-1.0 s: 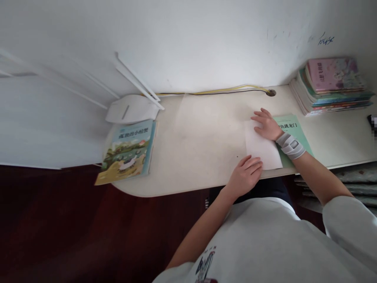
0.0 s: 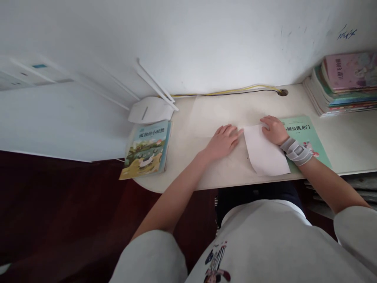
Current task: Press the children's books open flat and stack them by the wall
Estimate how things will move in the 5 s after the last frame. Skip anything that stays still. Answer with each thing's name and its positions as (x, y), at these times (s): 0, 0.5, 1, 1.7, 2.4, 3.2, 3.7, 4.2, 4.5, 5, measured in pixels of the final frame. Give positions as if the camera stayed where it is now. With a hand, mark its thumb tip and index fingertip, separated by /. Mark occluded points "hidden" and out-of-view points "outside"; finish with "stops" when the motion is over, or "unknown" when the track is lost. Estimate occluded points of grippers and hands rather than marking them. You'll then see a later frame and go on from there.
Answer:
green children's book: (286, 145) (286, 145) (285, 144) (284, 145) (282, 145) (281, 153) (280, 152) (280, 153) (278, 155) (271, 147)
clear plastic book cover: (262, 149) (262, 149) (263, 148) (263, 147) (262, 148) (288, 154) (288, 153) (283, 154) (281, 155) (272, 144)
left hand: (237, 141)/(243, 131) (236, 136)/(241, 130) (238, 159)/(239, 148) (279, 174)/(280, 158) (250, 152)/(242, 141) (296, 166)/(287, 125) (292, 159)/(286, 133) (277, 144)/(267, 126) (270, 149)/(261, 133) (252, 129)/(247, 132)
right hand: (264, 128)/(258, 121) (264, 129)/(259, 121) (277, 173)/(268, 160) (273, 123)/(268, 114) (264, 137)/(263, 123) (290, 130)/(268, 130) (332, 131)/(305, 126) (310, 169)/(307, 160) (302, 168)/(303, 158) (301, 131)/(305, 140)

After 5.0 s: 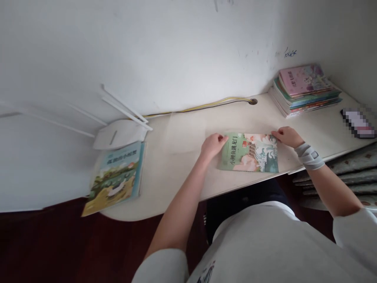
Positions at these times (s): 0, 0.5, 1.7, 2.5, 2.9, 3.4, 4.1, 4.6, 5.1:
green children's book: (249, 152) (249, 150) (243, 145) (246, 149) (246, 148) (245, 147) (247, 149) (247, 148) (244, 149)
left hand: (227, 138)/(224, 142) (226, 133)/(224, 135) (250, 152)/(245, 136) (224, 141)/(217, 136) (220, 138)/(219, 135) (220, 135)/(217, 130) (223, 136)/(220, 137) (240, 138)/(239, 132) (232, 140)/(229, 134)
right hand: (271, 133)/(277, 140) (263, 127)/(264, 126) (234, 150)/(232, 139) (257, 133)/(258, 129) (255, 133)/(256, 127) (243, 131)/(242, 130) (251, 128)/(259, 127) (252, 132)/(249, 131) (254, 167)/(247, 157)

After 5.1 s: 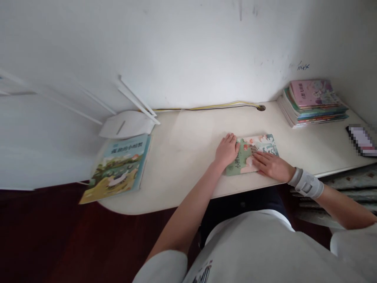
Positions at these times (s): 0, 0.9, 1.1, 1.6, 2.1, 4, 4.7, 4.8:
green children's book: (251, 154) (314, 87) (309, 92) (314, 93) stops
light blue children's book: (118, 167) (118, 167) (118, 167) (118, 167) (118, 167) (143, 139) (229, 146) (229, 147)
clear plastic book cover: (251, 154) (313, 89) (308, 94) hidden hidden hidden hidden hidden
clear plastic book cover: (200, 130) (200, 130) (200, 130) (202, 133) (227, 127) (238, 142) (236, 138) (236, 138)
left hand: (239, 144)/(236, 137) (240, 145)/(239, 138) (241, 145)/(239, 139) (210, 141)/(201, 134) (224, 133)/(229, 132) (117, 141)/(121, 141) (215, 144)/(215, 144) (216, 146)/(217, 143)
right hand: (258, 173)/(252, 163) (318, 96)/(311, 89) (318, 101)/(308, 96) (270, 135)/(267, 125) (254, 152)/(259, 130) (245, 177)/(240, 165) (256, 162)/(252, 162) (260, 161)/(255, 158)

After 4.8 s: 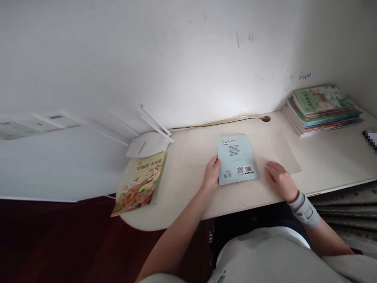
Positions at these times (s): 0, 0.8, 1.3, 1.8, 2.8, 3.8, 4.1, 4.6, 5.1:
light blue children's book: (237, 159) (235, 159) (235, 156) (248, 155) (248, 158) (251, 160) stops
left hand: (223, 159)/(225, 156) (218, 162)/(221, 162) (223, 170)/(224, 145) (261, 168)/(274, 162) (274, 173)/(281, 168) (269, 131)/(267, 132) (265, 135)/(262, 135) (263, 136)/(265, 133) (267, 137)/(269, 130)
right hand: (268, 173)/(262, 169) (249, 182)/(253, 164) (250, 183)/(252, 167) (273, 168)/(272, 156) (287, 163)/(286, 153) (282, 163)/(280, 152) (282, 163)/(279, 153) (282, 163)/(280, 153) (279, 165)/(281, 152)

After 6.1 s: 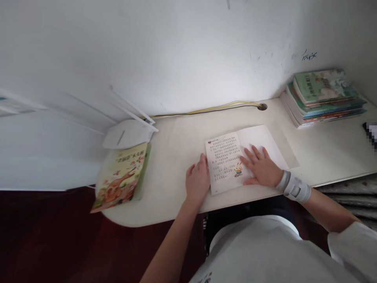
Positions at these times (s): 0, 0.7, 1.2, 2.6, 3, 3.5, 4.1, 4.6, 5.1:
light blue children's book: (240, 159) (245, 153) (248, 151) (254, 144) (273, 150) (271, 149) (272, 148) (269, 149) (257, 151)
left hand: (206, 166)/(204, 153) (209, 163)/(210, 152) (212, 153)/(208, 147) (219, 140)/(229, 142) (262, 160)/(258, 147) (256, 163)/(250, 152) stops
right hand: (244, 185)/(240, 157) (251, 176)/(250, 152) (254, 179)/(250, 157) (258, 170)/(254, 161) (288, 168)/(283, 181) (250, 153)/(249, 145) (284, 144)/(287, 138) (273, 133)/(270, 116) (224, 159)/(224, 140)

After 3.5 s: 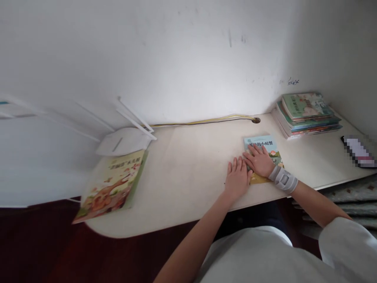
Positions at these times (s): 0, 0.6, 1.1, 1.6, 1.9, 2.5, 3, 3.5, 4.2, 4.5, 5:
light blue children's book: (263, 158) (265, 157) (261, 157) (251, 158) (260, 157) (254, 159) stops
right hand: (245, 161)/(243, 154) (275, 153)/(278, 148) (264, 142)/(262, 128) (221, 165)/(221, 148) (235, 158)/(237, 142) (228, 158)/(225, 148) (237, 153)/(238, 136) (236, 156)/(238, 143) (233, 151)/(237, 144) (235, 152)/(238, 146) (235, 155)/(235, 147)

